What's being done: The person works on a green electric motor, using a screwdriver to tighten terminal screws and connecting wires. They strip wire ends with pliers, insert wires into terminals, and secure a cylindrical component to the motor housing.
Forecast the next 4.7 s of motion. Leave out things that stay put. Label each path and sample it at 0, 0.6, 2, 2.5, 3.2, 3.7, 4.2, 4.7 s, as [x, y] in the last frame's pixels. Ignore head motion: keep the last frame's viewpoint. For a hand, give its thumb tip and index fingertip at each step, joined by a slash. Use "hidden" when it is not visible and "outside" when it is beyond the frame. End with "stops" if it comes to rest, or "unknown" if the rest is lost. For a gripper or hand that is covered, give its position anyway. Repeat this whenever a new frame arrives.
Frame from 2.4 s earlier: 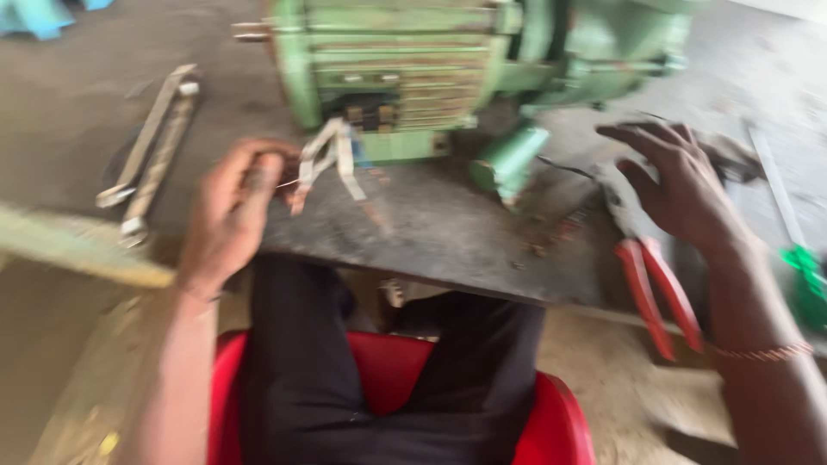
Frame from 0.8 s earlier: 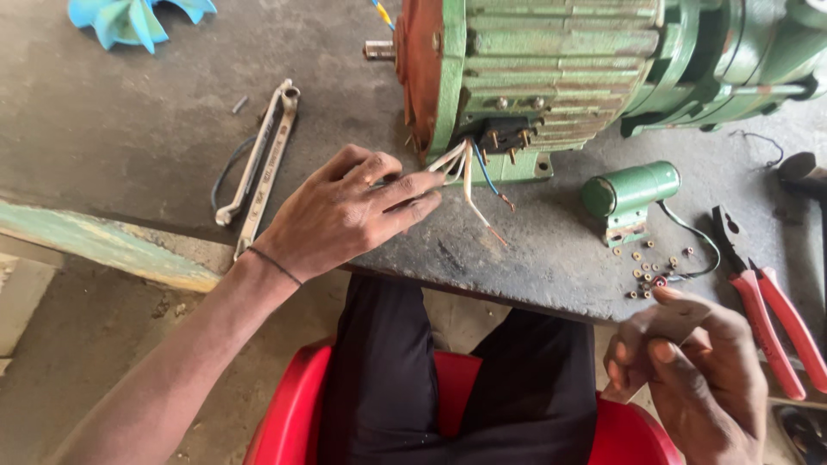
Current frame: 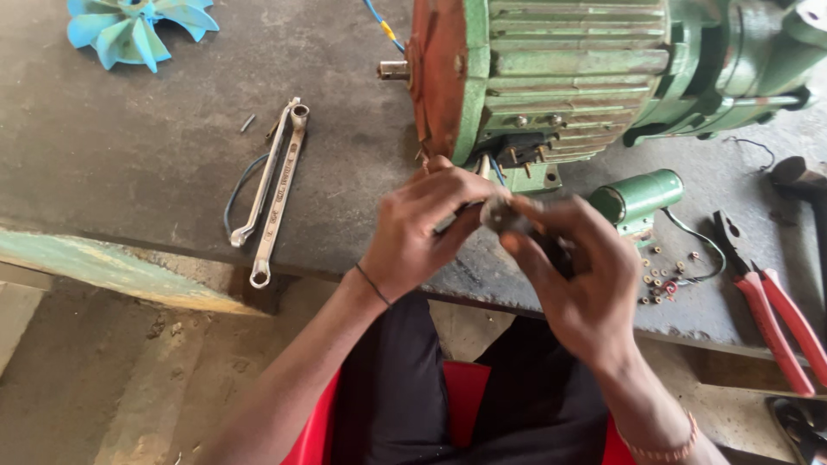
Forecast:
hacksaw blade: [519, 229] [513, 239] [718, 211] [572, 229] [587, 280] [667, 140] [646, 323] [595, 300]
bunch of white motor lead wires: [483, 174] [483, 177] [493, 191] [495, 174] [510, 183] [513, 181] [530, 185] [527, 187]
left hand: [498, 208]/[501, 194] [489, 208]/[500, 196] [497, 210]/[498, 204] [501, 208]/[509, 207] [502, 220]/[519, 213] [505, 214]/[520, 200] [508, 216]/[532, 214] [514, 217]/[533, 205]
right hand: [515, 247]/[527, 214] [504, 264]/[532, 202] [634, 255]/[633, 229] [560, 219]/[534, 235] [579, 262]/[555, 273] [605, 227]/[570, 238] [607, 302]/[558, 311] [557, 272]/[524, 290]

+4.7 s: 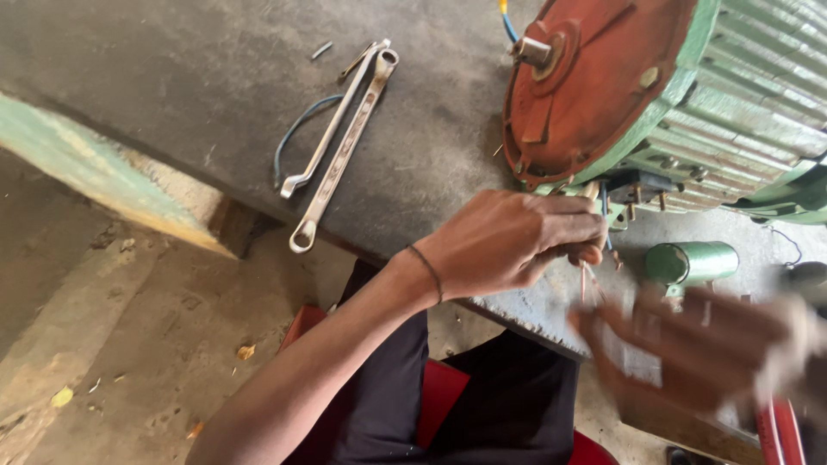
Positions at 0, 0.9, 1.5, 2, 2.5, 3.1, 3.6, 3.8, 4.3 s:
hacksaw blade: [646, 362] [730, 329] [713, 336] [696, 343] [682, 384] [715, 430] [672, 342] [685, 336] [713, 316]
bunch of white motor lead wires: [589, 220] [574, 224] [567, 216] [561, 228] [551, 227] [551, 228] [560, 220] [560, 220] [569, 204]
left hand: [565, 246]/[588, 239] [553, 248]/[580, 236] [559, 247]/[575, 235] [556, 242]/[565, 237] [533, 249]/[559, 243] [554, 237]/[561, 235] [561, 210]/[575, 208] [549, 191]/[562, 185] [562, 212]/[581, 212]
right hand: [606, 319]/[571, 329] [579, 359]/[588, 322] [596, 362]/[654, 322] [557, 345]/[614, 320] [536, 404]/[564, 388] [558, 377]/[593, 365] [591, 347]/[623, 303] [568, 337]/[572, 294] [555, 283]/[573, 239]

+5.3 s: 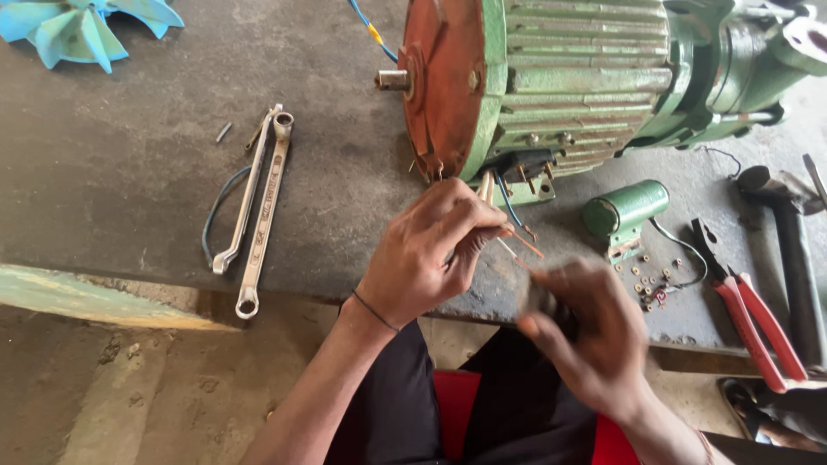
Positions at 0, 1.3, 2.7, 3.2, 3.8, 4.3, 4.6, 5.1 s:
hacksaw blade: [549, 304] hidden [762, 257] [766, 267] stops
green cylindrical capacitor with bracket: [625, 208] [625, 208] [625, 208] [625, 208] [625, 208] [637, 206] [717, 171] [555, 227]
left hand: [491, 229]/[498, 222] [485, 227]/[512, 225] [366, 331]/[374, 322] [438, 400]/[438, 380] [430, 390]/[430, 365] [436, 379]/[440, 352] [501, 309]/[489, 260] [536, 296]/[478, 173]
right hand: [526, 327]/[554, 278] [541, 323]/[521, 349] [741, 208]/[737, 200] [665, 305]/[651, 277] [637, 234]/[643, 172] [675, 222]/[667, 178] [727, 191]/[781, 144] [649, 234]/[706, 178]

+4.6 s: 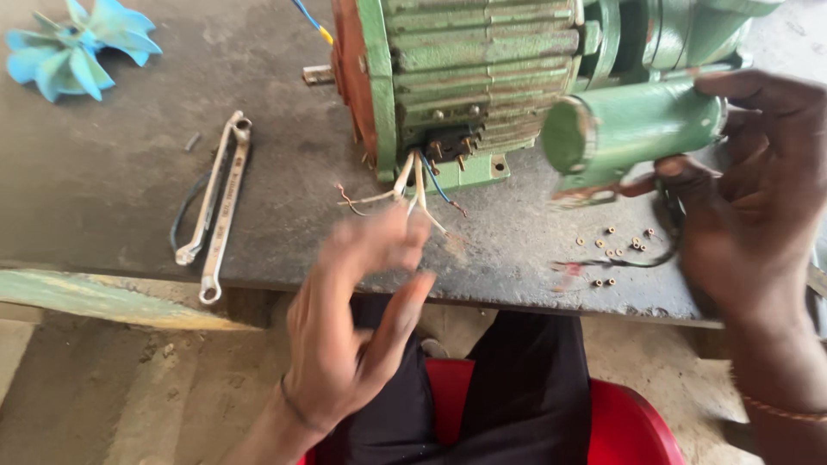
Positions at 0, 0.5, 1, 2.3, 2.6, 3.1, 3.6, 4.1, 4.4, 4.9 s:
green cylindrical capacitor with bracket: [633, 127] [436, 194] [392, 329] [406, 338] [407, 339] [408, 340] [415, 344] stops
small metal screw: [473, 111] [473, 111] [484, 111] [491, 112] [486, 114] [480, 116] [482, 118] [485, 116] [479, 117] [488, 114]
left hand: [424, 282]/[395, 233] [433, 263]/[377, 151] [417, 356]/[379, 312] [430, 362]/[396, 316] [428, 362]/[395, 315] [429, 364]/[396, 318] [434, 370]/[404, 323] stops
right hand: [668, 148]/[707, 91] [544, 195]/[581, 131] [479, 110]/[489, 110] [488, 113]/[504, 105] [497, 117]/[496, 107] [494, 120]/[488, 114] [489, 122]/[489, 116] [482, 121]/[499, 120] [492, 122]/[482, 119] [491, 122]/[502, 118]

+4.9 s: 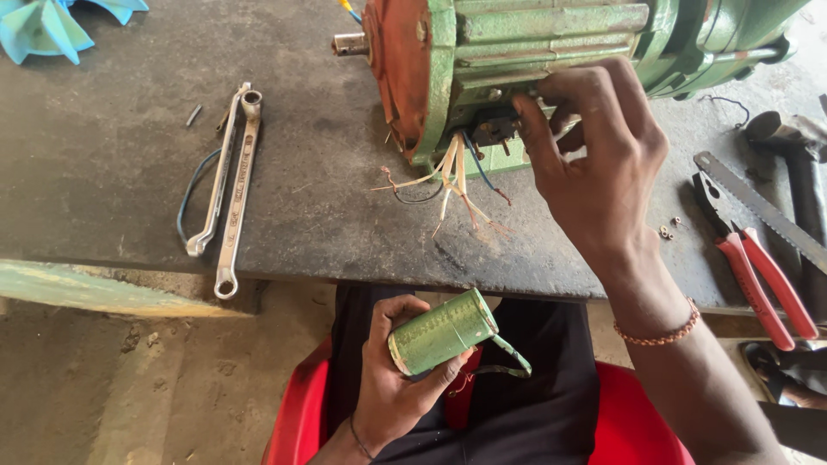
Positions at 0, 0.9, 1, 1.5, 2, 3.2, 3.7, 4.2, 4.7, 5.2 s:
small metal screw: [531, 92] hidden hidden hidden hidden [566, 228] stops
left hand: [461, 356]/[428, 310] [456, 354]/[422, 310] [460, 359]/[426, 312] [470, 363]/[433, 314] [470, 363]/[431, 313] [447, 384]/[421, 312] [462, 390]/[430, 316] [459, 387]/[426, 318] [453, 366]/[423, 309] [454, 363]/[423, 307]
right hand: [529, 101]/[544, 96] [527, 123]/[551, 123] [495, 100]/[521, 100] [497, 96]/[503, 92] [505, 101]/[502, 93] [472, 315]/[476, 254] [490, 350]/[480, 302] [484, 346]/[474, 298] [493, 89]/[515, 99] [500, 99]/[514, 95]

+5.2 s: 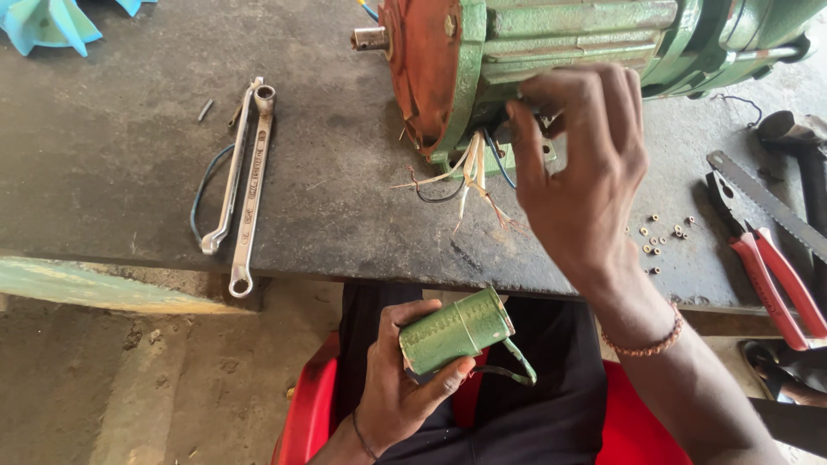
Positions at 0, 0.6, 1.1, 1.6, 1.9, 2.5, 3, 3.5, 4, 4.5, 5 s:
green cylindrical capacitor with bracket: [455, 332] [456, 333] [457, 332] [445, 346] [472, 329] [467, 376] [606, 17] [574, 35] [579, 44] [592, 47] [597, 44]
small metal screw: [519, 94] [520, 101] [549, 138] [283, 108] [309, 88] [471, 178] [658, 282] [567, 140] [552, 115] hidden hidden
left hand: [466, 361]/[434, 305] [467, 363]/[434, 307] [472, 364]/[434, 306] [486, 356]/[449, 288] [490, 352]/[460, 296] [484, 399]/[499, 330] [605, 73]/[570, 28] [562, 88]/[556, 21] [568, 92]/[539, 40] [585, 88]/[556, 37] [589, 90]/[562, 30]
right hand: [520, 95]/[535, 92] [527, 109]/[537, 97] [552, 141]/[569, 143] [342, 241]/[315, 192] [343, 149]/[303, 93] [531, 391]/[518, 370] [660, 290]/[649, 281] [559, 148]/[567, 128] [542, 116]/[563, 99] stops

